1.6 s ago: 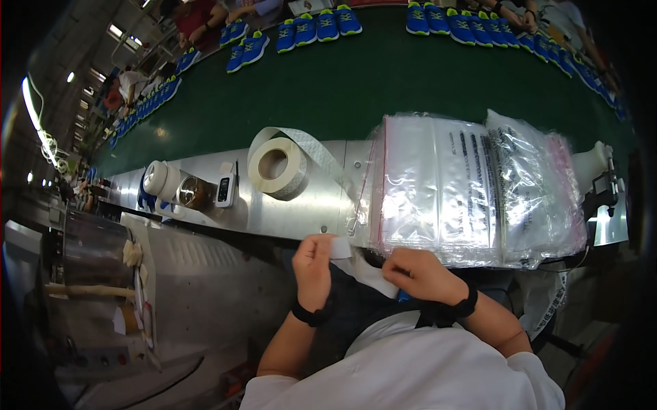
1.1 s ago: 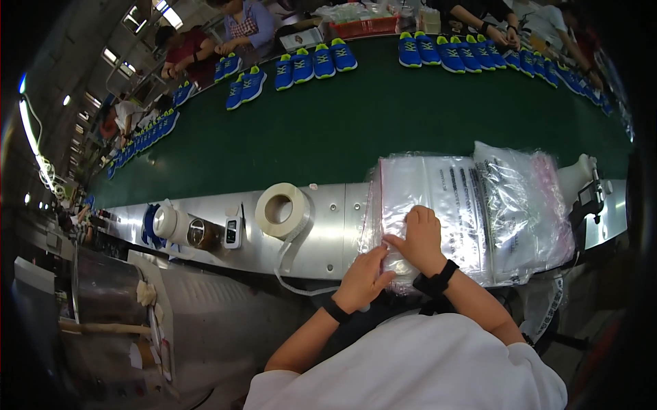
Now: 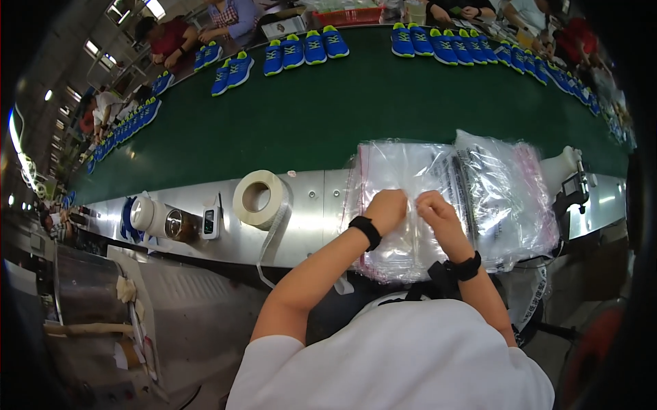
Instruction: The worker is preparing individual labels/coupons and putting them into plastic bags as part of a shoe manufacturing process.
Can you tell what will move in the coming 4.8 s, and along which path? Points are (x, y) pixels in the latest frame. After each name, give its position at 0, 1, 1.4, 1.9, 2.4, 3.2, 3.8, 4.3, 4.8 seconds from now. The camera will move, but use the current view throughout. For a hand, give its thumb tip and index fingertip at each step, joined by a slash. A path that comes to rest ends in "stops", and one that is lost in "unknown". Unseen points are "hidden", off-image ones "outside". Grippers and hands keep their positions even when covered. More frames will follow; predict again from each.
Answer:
clear printed plastic bag: (413, 207) (506, 201) stops
left hand: (400, 205)/(396, 203) (233, 282)/(227, 278) (304, 316)/(303, 318) (319, 321)/(320, 323) (337, 316)/(337, 318) (343, 332)/(343, 334) (358, 320)/(362, 320) (270, 287)/(273, 278) (292, 270)/(295, 279)
right hand: (423, 209)/(421, 211) (522, 233)/(528, 221) (468, 355)/(462, 354) (471, 343)/(466, 344) (479, 347)/(472, 346) (483, 358)/(471, 357) (479, 308)/(469, 299) (450, 274)/(439, 271) (404, 278)/(394, 277)

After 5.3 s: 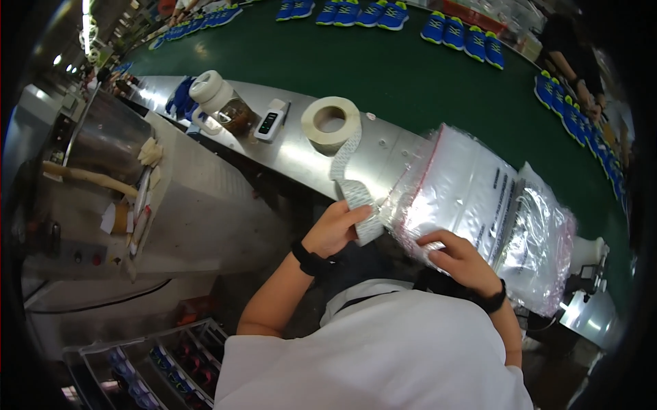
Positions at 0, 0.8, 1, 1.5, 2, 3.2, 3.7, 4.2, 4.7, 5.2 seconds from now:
clear printed plastic bag: (460, 195) (460, 195) (460, 195) (460, 195) (462, 199) (473, 207) (533, 243) (519, 243) (540, 240) (540, 240)
small white label: hidden hidden hidden (418, 238) (427, 217) hidden hidden hidden hidden hidden
left hand: (368, 208)/(378, 202) (416, 250)/(415, 242) (417, 239)/(416, 239) (421, 232)/(419, 230) (422, 217)/(417, 206) (406, 169)/(416, 180) (357, 220)/(356, 224) (361, 226)/(368, 225) (401, 216)/(405, 218) (380, 204)/(362, 181)
right hand: (429, 253)/(422, 240) (418, 241)/(421, 244) (423, 239)/(429, 246) (418, 246)/(427, 242) (434, 199)/(446, 201) (500, 223)/(496, 216) (547, 275)/(561, 273) (559, 263)/(560, 271) (437, 245)/(436, 224) (409, 238)/(406, 239)

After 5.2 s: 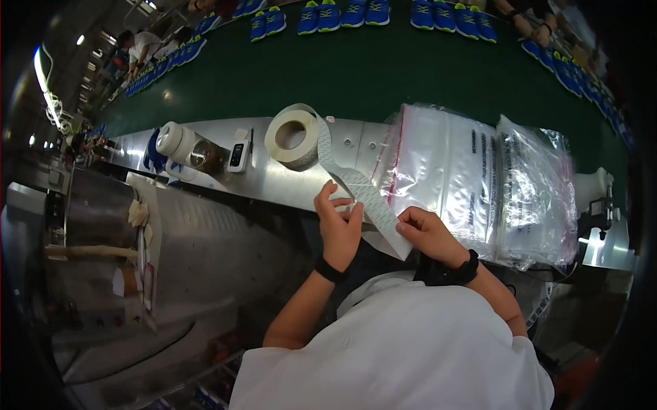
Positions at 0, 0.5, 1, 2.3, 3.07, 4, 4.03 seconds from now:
clear printed plastic bag: (447, 179) (447, 179) (448, 172) (537, 197) (519, 196) (536, 197) (536, 197)
small white label: hidden (386, 233) (399, 218) hidden hidden hidden hidden
left hand: (360, 204)/(337, 186) (378, 218)/(383, 221) (407, 224)/(401, 204) (337, 194)/(341, 185) (271, 212)/(264, 210) (365, 188)/(370, 185) (363, 188)/(364, 184)
right hand: (399, 230)/(396, 231) (399, 225)/(403, 226) (419, 182)/(429, 180) (558, 246)/(553, 250) (546, 219)/(558, 209) (401, 220)/(395, 221) (401, 221)/(395, 222)

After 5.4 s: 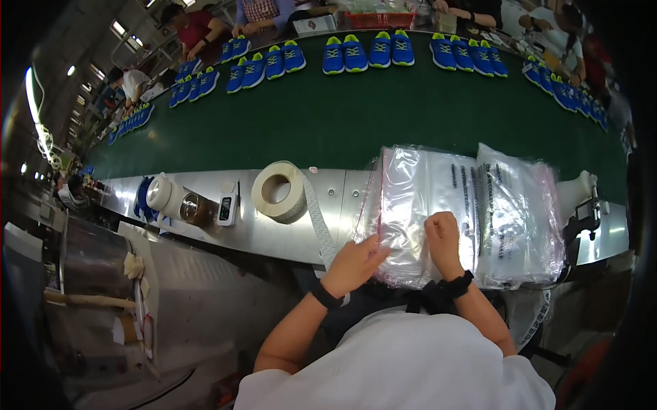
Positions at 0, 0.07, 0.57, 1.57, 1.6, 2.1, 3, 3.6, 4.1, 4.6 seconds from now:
clear printed plastic bag: (428, 210) (429, 209) (424, 204) (520, 219) (520, 219) (520, 219) (520, 219) (520, 219) (520, 219) hidden
clear printed plastic bag: hidden hidden hidden (428, 217) (428, 217) (428, 217) (429, 213) (430, 212) (432, 216) (517, 220)
small white label: (383, 249) (403, 229) (421, 214) hidden hidden hidden hidden hidden hidden hidden
small white label: hidden hidden hidden hidden hidden hidden (389, 260) (410, 209) hidden hidden
left hand: (388, 250)/(382, 229) (397, 231)/(401, 216) (425, 197)/(431, 202) (312, 268)/(313, 265) (320, 269)/(328, 269) (358, 260)/(354, 265) (401, 270)/(384, 236) (405, 197)/(419, 204) (377, 206)/(386, 207) (301, 278)/(301, 277)
right hand: (424, 224)/(427, 223) (424, 227)/(426, 227) (426, 239)/(429, 225) (523, 253)/(526, 245) (509, 254)/(509, 246) (374, 268)/(372, 265) (394, 226)/(407, 218) (445, 220)/(442, 220) (415, 250)/(412, 232) (555, 262)/(559, 263)

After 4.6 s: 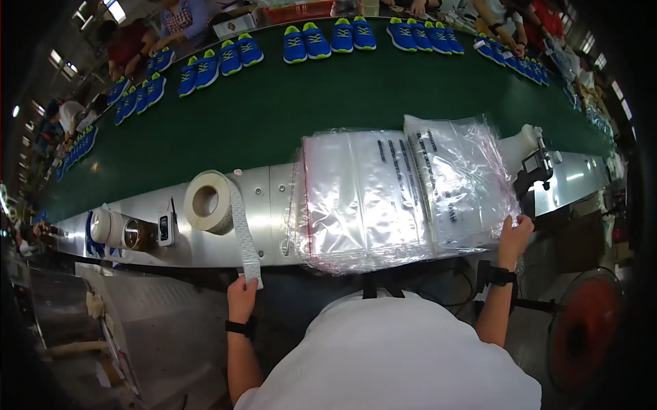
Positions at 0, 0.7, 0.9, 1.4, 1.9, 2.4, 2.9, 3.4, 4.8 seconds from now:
roll of labels with trailing strip: (212, 203) (214, 206) (210, 213) (199, 199) (202, 208) (193, 208) (197, 211) (194, 208) (207, 203)
clear printed plastic bag: (364, 200) (364, 200) (364, 200) (364, 200) (364, 200) (364, 200) (364, 200) (364, 200) (376, 184)
small white label: hidden hidden hidden hidden hidden hidden hidden (296, 252) (311, 209)
small white label: hidden hidden hidden hidden (290, 265) (301, 265) (313, 265) (278, 259) (279, 219)
left hand: (254, 280)/(254, 280) (311, 245)/(319, 258) (228, 208)/(248, 206) (329, 266)/(322, 257) (279, 266)/(286, 256) (265, 251)/(291, 234) (305, 265)/(305, 247) (282, 258)/(291, 241) (271, 217)/(305, 209)
right hand: (511, 218)/(516, 219) (329, 235)/(332, 239) (341, 259)/(347, 264) (331, 257)/(332, 258) (329, 271)/(333, 268) (313, 250)/(315, 253) (311, 242)/(314, 244) (323, 237)/(320, 238) (341, 206)/(343, 202)

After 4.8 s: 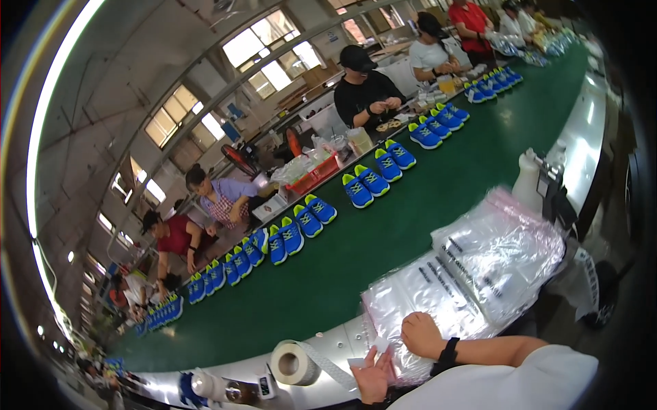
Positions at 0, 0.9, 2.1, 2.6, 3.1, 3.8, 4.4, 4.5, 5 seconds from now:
clear printed plastic bag: (421, 307) (415, 311) (419, 310) (414, 312) (416, 312) (493, 247) (500, 253) stops
small white label: (381, 346) (391, 341) (395, 333) (402, 328) (400, 334) hidden hidden hidden hidden
small white label: (356, 363) (366, 345) (362, 342) (361, 339) (374, 325) (365, 352) (360, 354) (358, 351) (379, 341)
left hand: (349, 364)/(377, 348) (360, 344)/(384, 337) (355, 345)/(389, 333) (356, 340)/(394, 329) (369, 326)/(410, 316) (358, 356)/(386, 340) (353, 355)/(378, 350) (352, 353)/(375, 350) (371, 341)/(397, 342)
right hand: (404, 334)/(405, 331) (401, 340)/(402, 334) (404, 341)/(404, 334) (411, 328)/(413, 328) (406, 337)/(404, 327) (538, 231)/(535, 235) (403, 333)/(406, 326) (406, 329)/(411, 322) (408, 330)/(414, 333)

